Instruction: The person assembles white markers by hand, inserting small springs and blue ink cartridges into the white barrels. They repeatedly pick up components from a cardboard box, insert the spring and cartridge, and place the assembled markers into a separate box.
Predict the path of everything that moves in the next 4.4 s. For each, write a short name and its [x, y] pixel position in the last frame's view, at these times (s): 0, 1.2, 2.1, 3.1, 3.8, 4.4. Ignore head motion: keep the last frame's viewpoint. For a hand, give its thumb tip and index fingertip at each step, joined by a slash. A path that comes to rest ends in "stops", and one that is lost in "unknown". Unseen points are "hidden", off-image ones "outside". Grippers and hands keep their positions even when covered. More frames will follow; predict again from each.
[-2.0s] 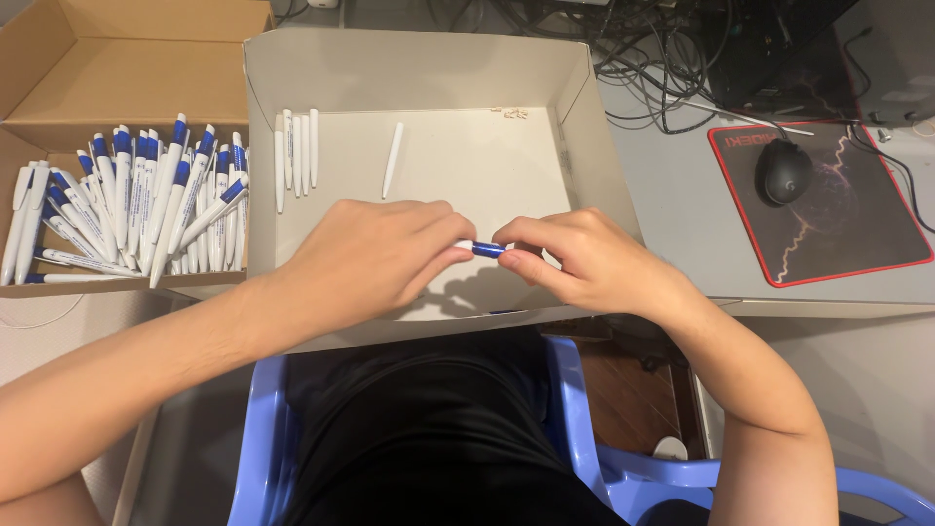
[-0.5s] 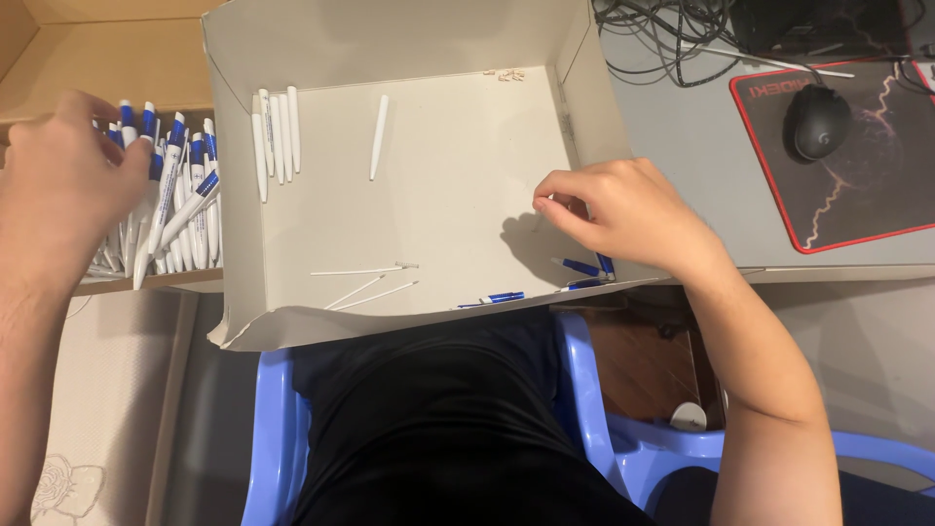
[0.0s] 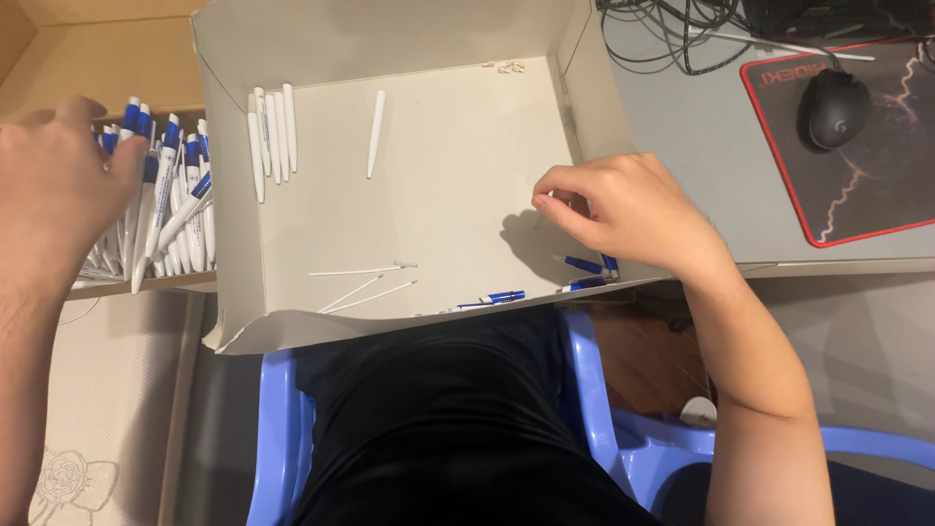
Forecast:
white pen with blue top: [126, 146] [153, 153] stops
thin white ink cartridge: [355, 270] [382, 267] [408, 225] [479, 185] [497, 168] [509, 186]
left hand: [134, 140]/[97, 117] [364, 273]/[345, 269] [390, 225]/[388, 221] [485, 208]/[487, 208] [510, 189]/[504, 198] [501, 190]/[489, 221]
right hand: [549, 198]/[548, 209] [551, 195]/[552, 209] [549, 195]/[552, 209] [544, 198]/[536, 190] [556, 180]/[553, 184] [555, 172]/[556, 179]

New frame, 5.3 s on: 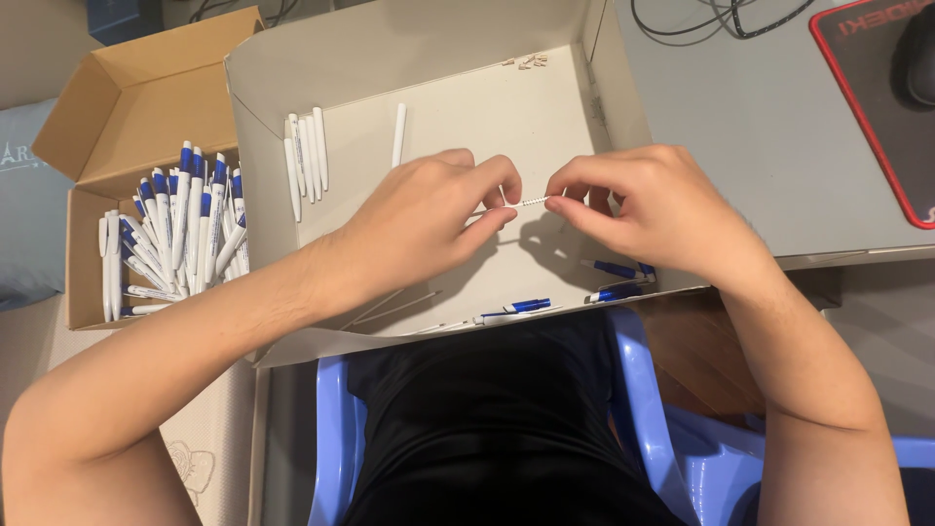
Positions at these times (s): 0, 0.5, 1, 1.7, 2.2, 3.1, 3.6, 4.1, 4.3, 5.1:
thin white ink cartridge: [505, 206] [494, 202] [513, 184] [589, 176] [606, 165] [597, 189] hidden hidden hidden hidden
white pen barrel: [399, 137] [399, 137] [399, 137] [420, 130] [492, 203] [511, 217] [516, 219] [527, 224] [533, 220] [536, 214]
left hand: [507, 212]/[506, 199] [517, 154]/[496, 133] [389, 135]/[372, 135] [410, 145]/[400, 143] [480, 208]/[482, 201] [498, 228]/[499, 221] [505, 230]/[504, 225] [480, 95]/[489, 88] [481, 71]/[488, 61] [500, 62]/[512, 57]
right hand: [553, 203]/[557, 208] [554, 205]/[548, 208] [556, 205]/[560, 211] [561, 205]/[557, 209] [551, 198]/[546, 201] [547, 209]/[530, 199] [544, 228]/[539, 207] [548, 218]/[551, 220] stops

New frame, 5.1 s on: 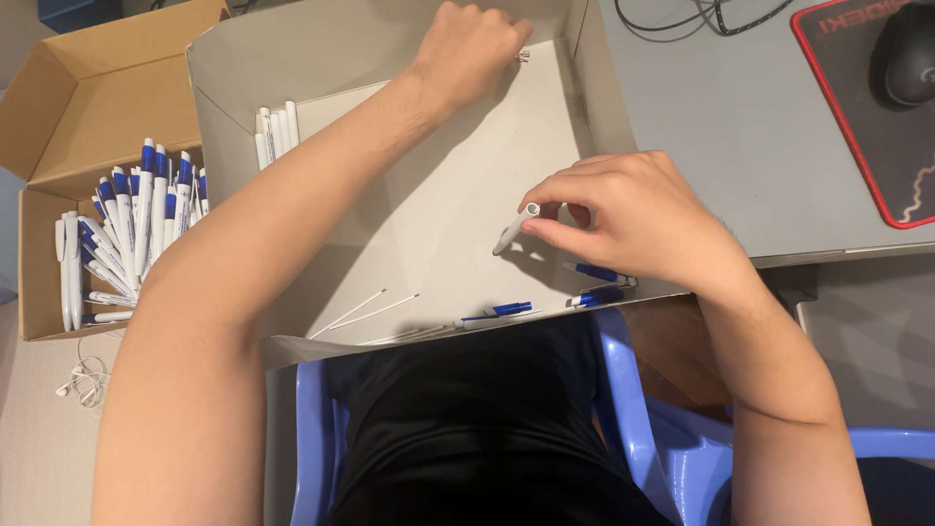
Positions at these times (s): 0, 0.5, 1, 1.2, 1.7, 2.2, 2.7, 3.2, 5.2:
white pen barrel: [516, 229] [516, 233] [517, 235] [519, 238] [520, 239] [514, 250] [408, 189] [311, 162] [206, 47]
tiny beige pen part: [522, 54] [548, 103] [529, 205] [533, 210] [532, 215] [524, 220] hidden hidden hidden
left hand: [482, 58]/[495, 53] [541, 105]/[545, 106] [521, 206]/[527, 209] [523, 211]/[532, 213] [522, 214]/[528, 214] [521, 231]/[517, 224] [402, 185]/[405, 179] [300, 155]/[307, 141] [218, 73]/[193, 15]
right hand: [529, 220]/[537, 221] [531, 218]/[544, 226] [526, 225]/[551, 228] [528, 228]/[552, 226] [528, 229]/[540, 227] [528, 234]/[531, 223] [586, 254]/[611, 225] [598, 210]/[598, 213] unknown

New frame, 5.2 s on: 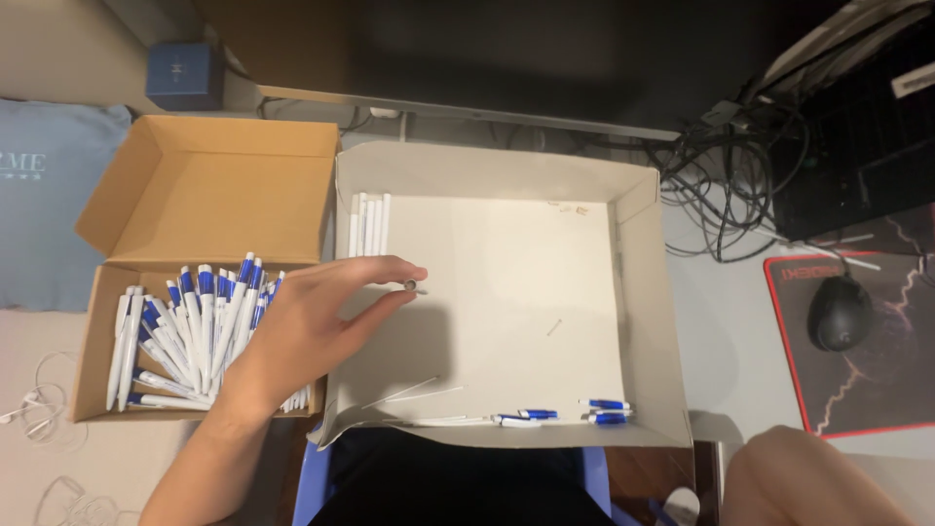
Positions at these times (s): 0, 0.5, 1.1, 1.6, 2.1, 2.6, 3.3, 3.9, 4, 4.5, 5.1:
white pen barrel: [408, 288] [432, 298] [464, 310] [467, 320] [466, 327] [470, 328] [469, 321] [465, 323] [466, 327] [452, 317] [461, 328]
blue pen top with white clicker: hidden [563, 317] [521, 309] [507, 315] [501, 324] [501, 326] [502, 318] [499, 322] [500, 326] [487, 317] [494, 326]
left hand: [404, 300]/[412, 273] [428, 306]/[457, 282] [461, 322]/[470, 306] [470, 336]/[482, 314] [465, 337]/[479, 326] [467, 347]/[487, 318] [455, 342]/[489, 304] [467, 338]/[479, 307] [470, 338]/[476, 311] [458, 333]/[460, 308] [468, 342]/[474, 313]

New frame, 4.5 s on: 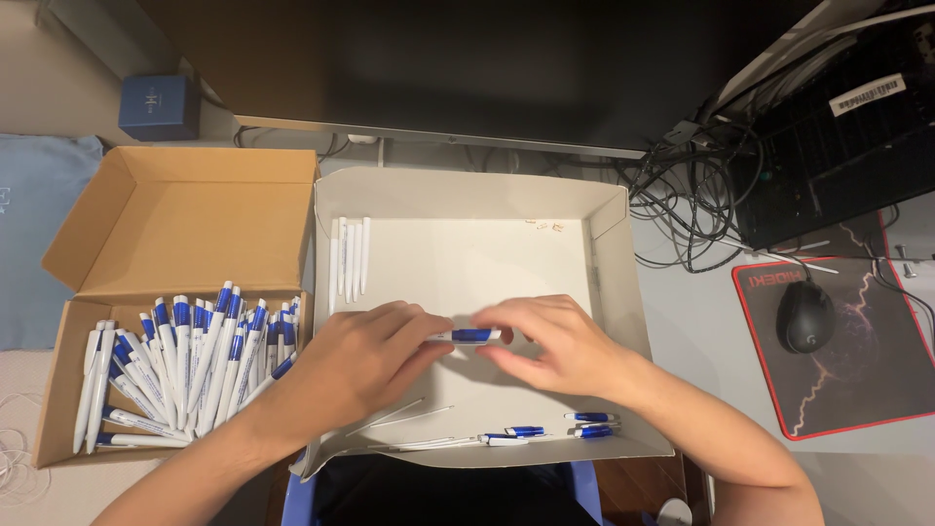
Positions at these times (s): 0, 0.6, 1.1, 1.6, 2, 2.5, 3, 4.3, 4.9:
white pen barrel: [440, 336] [449, 346] [451, 345] [451, 352] [452, 348] [451, 356] [451, 350] [452, 355] [456, 357]
blue pen top with white clicker: [475, 335] [482, 343] [482, 345] [484, 349] [480, 350] stops
left hand: [446, 351]/[447, 327] [457, 360]/[461, 331] [451, 354]/[456, 338] [457, 366]/[459, 341] [443, 354]/[454, 338] [456, 375]/[460, 343] [450, 364]/[459, 341] [436, 357]/[457, 333] [455, 368]/[457, 350]
right hand: [484, 349]/[475, 321] [488, 341]/[498, 341] [483, 356]/[473, 333] [484, 351]/[493, 347] [478, 361]/[473, 338] [481, 357]/[485, 351] [480, 365]/[469, 338] [483, 359]/[473, 343] [486, 351]/[505, 354]

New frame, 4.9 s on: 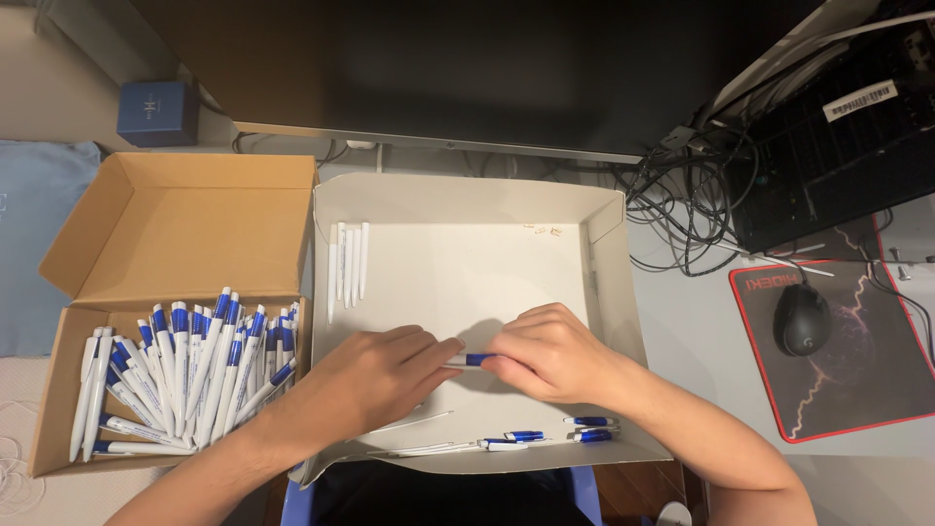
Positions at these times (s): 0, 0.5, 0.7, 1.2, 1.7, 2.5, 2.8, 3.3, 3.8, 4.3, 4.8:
white pen barrel: [454, 361] [450, 363] [446, 368] [430, 359] [231, 339] [222, 337] [218, 350] [204, 355] stops
blue pen top with white clicker: [479, 359] [472, 365] [472, 370] [459, 354] [243, 302] [225, 299] stops
thin white ink cartridge: [394, 415] [394, 415] [394, 415] [394, 415] [394, 415] [394, 415] [394, 415] [394, 415] [416, 402] [432, 364] [455, 308]
left hand: [453, 371]/[455, 353] [445, 376]/[467, 337] [441, 385]/[469, 335] [421, 379]/[438, 351] [246, 340]/[219, 311] [256, 351]/[235, 321] [253, 340]/[236, 318] [390, 401]/[379, 398] [401, 403]/[389, 408] [418, 390]/[408, 391] [450, 327]/[458, 307]
right hand: [484, 354]/[503, 358] [488, 363]/[465, 348] [496, 345]/[471, 349] [478, 371]/[466, 339] [486, 363]/[514, 360] [493, 376]/[511, 368] [491, 378]/[514, 372] [490, 379]/[496, 374] [490, 379]/[497, 374] [488, 375]/[496, 368] [484, 342]/[481, 342]

